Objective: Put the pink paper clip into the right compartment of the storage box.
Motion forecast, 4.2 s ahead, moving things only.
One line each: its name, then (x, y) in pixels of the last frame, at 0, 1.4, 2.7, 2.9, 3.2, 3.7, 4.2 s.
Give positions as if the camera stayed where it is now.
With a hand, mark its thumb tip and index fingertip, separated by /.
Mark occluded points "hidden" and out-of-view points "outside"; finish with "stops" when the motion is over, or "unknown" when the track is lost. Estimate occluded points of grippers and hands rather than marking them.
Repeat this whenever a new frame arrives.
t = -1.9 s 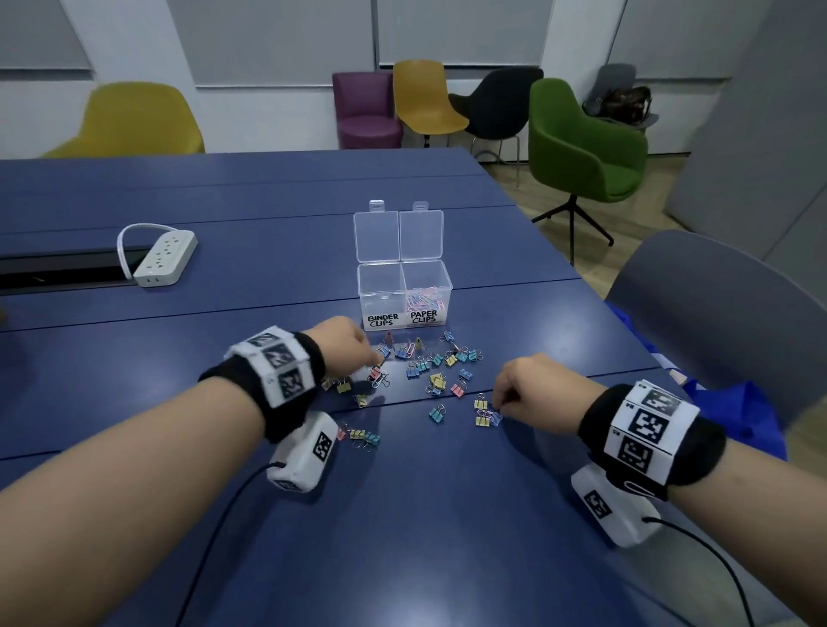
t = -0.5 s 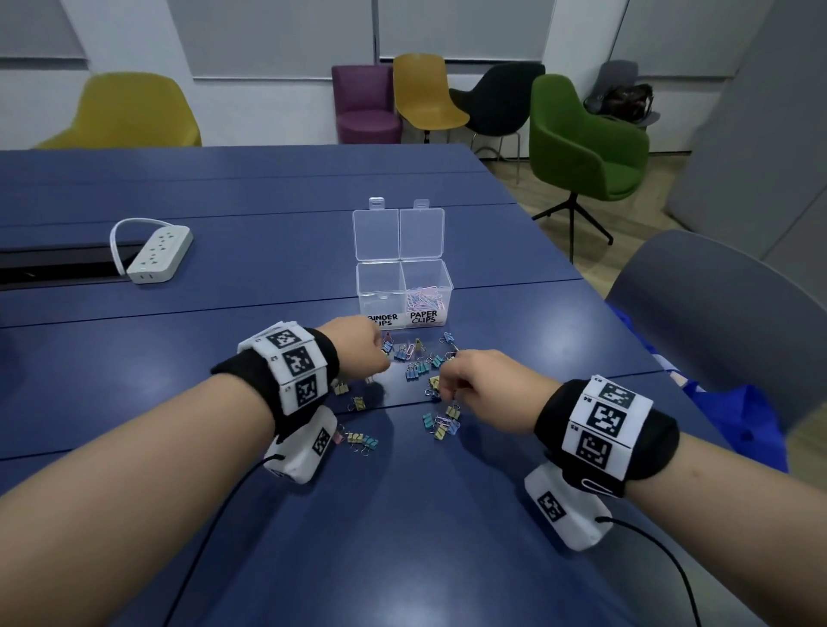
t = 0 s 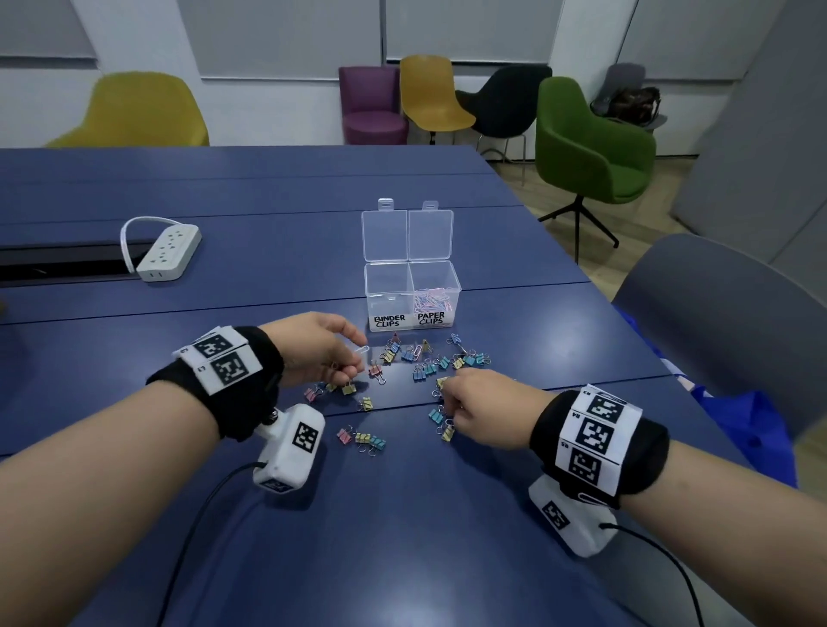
left hand: (348, 362)/(361, 351) (470, 421)/(487, 423) (364, 340)/(359, 338) (336, 348)/(334, 349) (305, 350)/(325, 354) (325, 392)/(305, 393) (374, 387)/(364, 358)
right hand: (460, 409)/(454, 414) (500, 433)/(503, 431) (419, 344)/(410, 342) (424, 346)/(415, 348) (426, 352)/(428, 354) (430, 365)/(435, 369) (532, 338)/(524, 341)

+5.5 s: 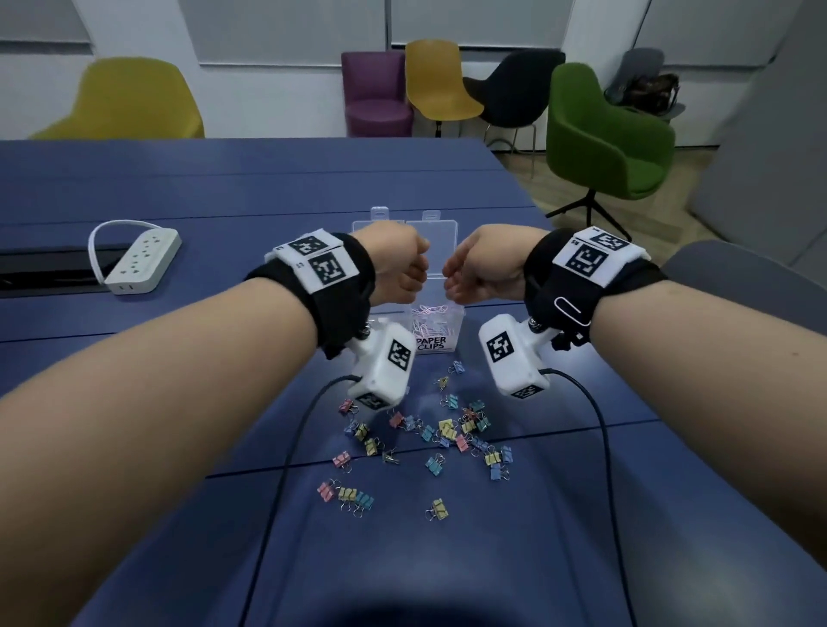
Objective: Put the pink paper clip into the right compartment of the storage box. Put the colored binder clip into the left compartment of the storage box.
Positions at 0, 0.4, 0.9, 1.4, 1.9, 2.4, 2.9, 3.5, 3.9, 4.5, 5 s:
pink, yellow and teal binder clip bunch: (346, 496) (346, 496) (346, 496) (346, 496) (346, 496) (346, 496) (346, 496) (346, 496) (346, 496) (366, 502) hidden
left hand: (426, 249)/(432, 267) (376, 334)/(379, 324) (367, 414)/(384, 366) (382, 440)/(388, 369) (426, 483)/(423, 396) (409, 423)/(419, 412) (395, 365)/(403, 366) (385, 279)/(398, 282) (335, 302)/(341, 301) (367, 540)/(362, 447) (444, 541)/(400, 425)
right hand: (464, 286)/(447, 280) (494, 402)/(480, 371) (498, 387)/(471, 357) (492, 421)/(469, 386) (442, 468)/(426, 413) (447, 436)/(446, 427) (465, 409)/(463, 409) (441, 306)/(440, 304) (367, 285)/(366, 279) (646, 578)/(615, 503) (469, 397)/(449, 381)

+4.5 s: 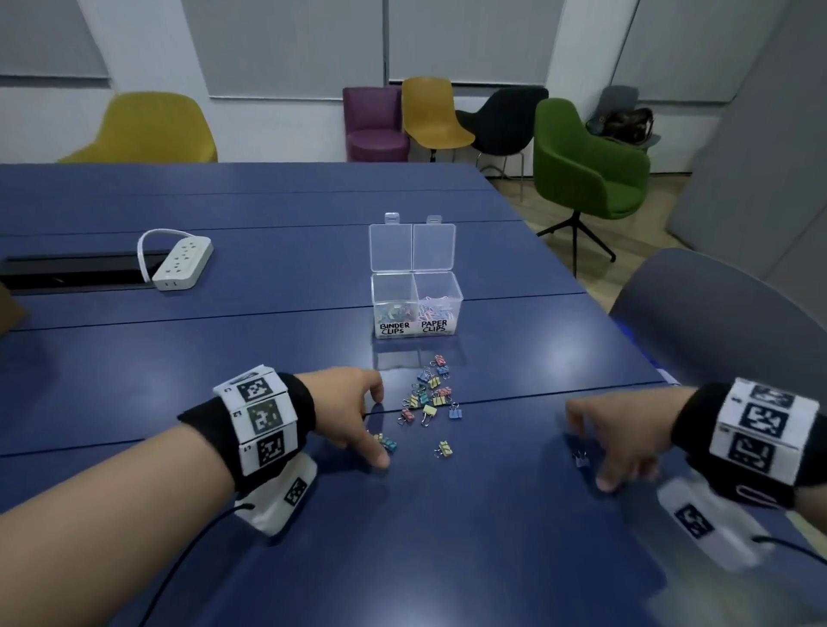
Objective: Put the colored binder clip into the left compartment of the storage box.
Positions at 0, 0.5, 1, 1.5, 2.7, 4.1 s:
pile of colored binder clips: (430, 392) (430, 392) (437, 408) (438, 391) (396, 314) (396, 314)
left hand: (388, 466)/(380, 403) (450, 465)/(411, 387) (436, 449)/(431, 386) (438, 417)/(436, 385) (399, 397)/(410, 386) (455, 466)/(435, 398)
right hand: (609, 492)/(586, 440) (467, 363)/(450, 353) (454, 454)/(428, 387) (447, 407)/(433, 384) (464, 394)/(464, 387) (470, 436)/(491, 440)

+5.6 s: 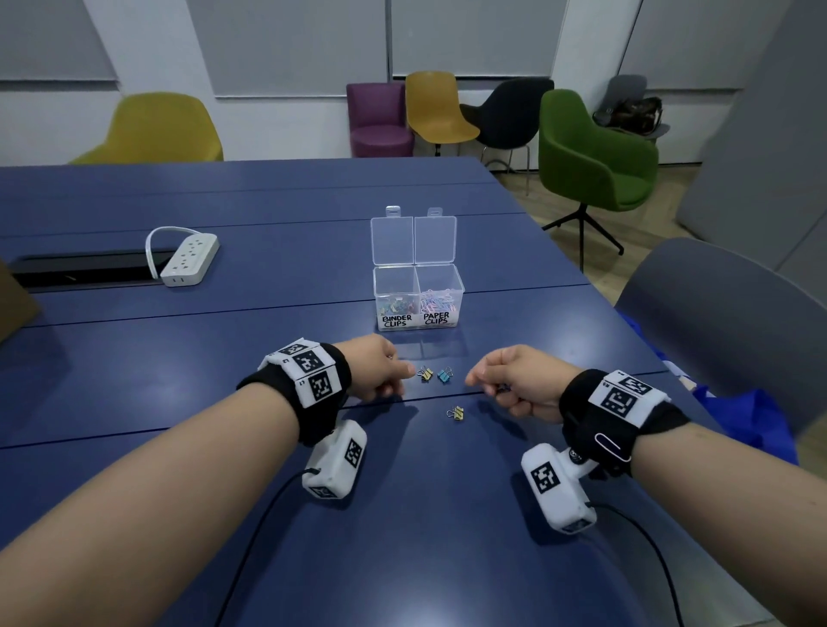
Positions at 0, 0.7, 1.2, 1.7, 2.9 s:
left hand: (414, 368)/(394, 375) (435, 372)/(426, 360) (409, 381)/(412, 364) (394, 374)/(395, 387) (403, 251)/(403, 257)
right hand: (478, 372)/(473, 384) (458, 405)/(449, 395) (478, 365)/(481, 375) (444, 374)/(449, 365) (435, 267)/(432, 269)

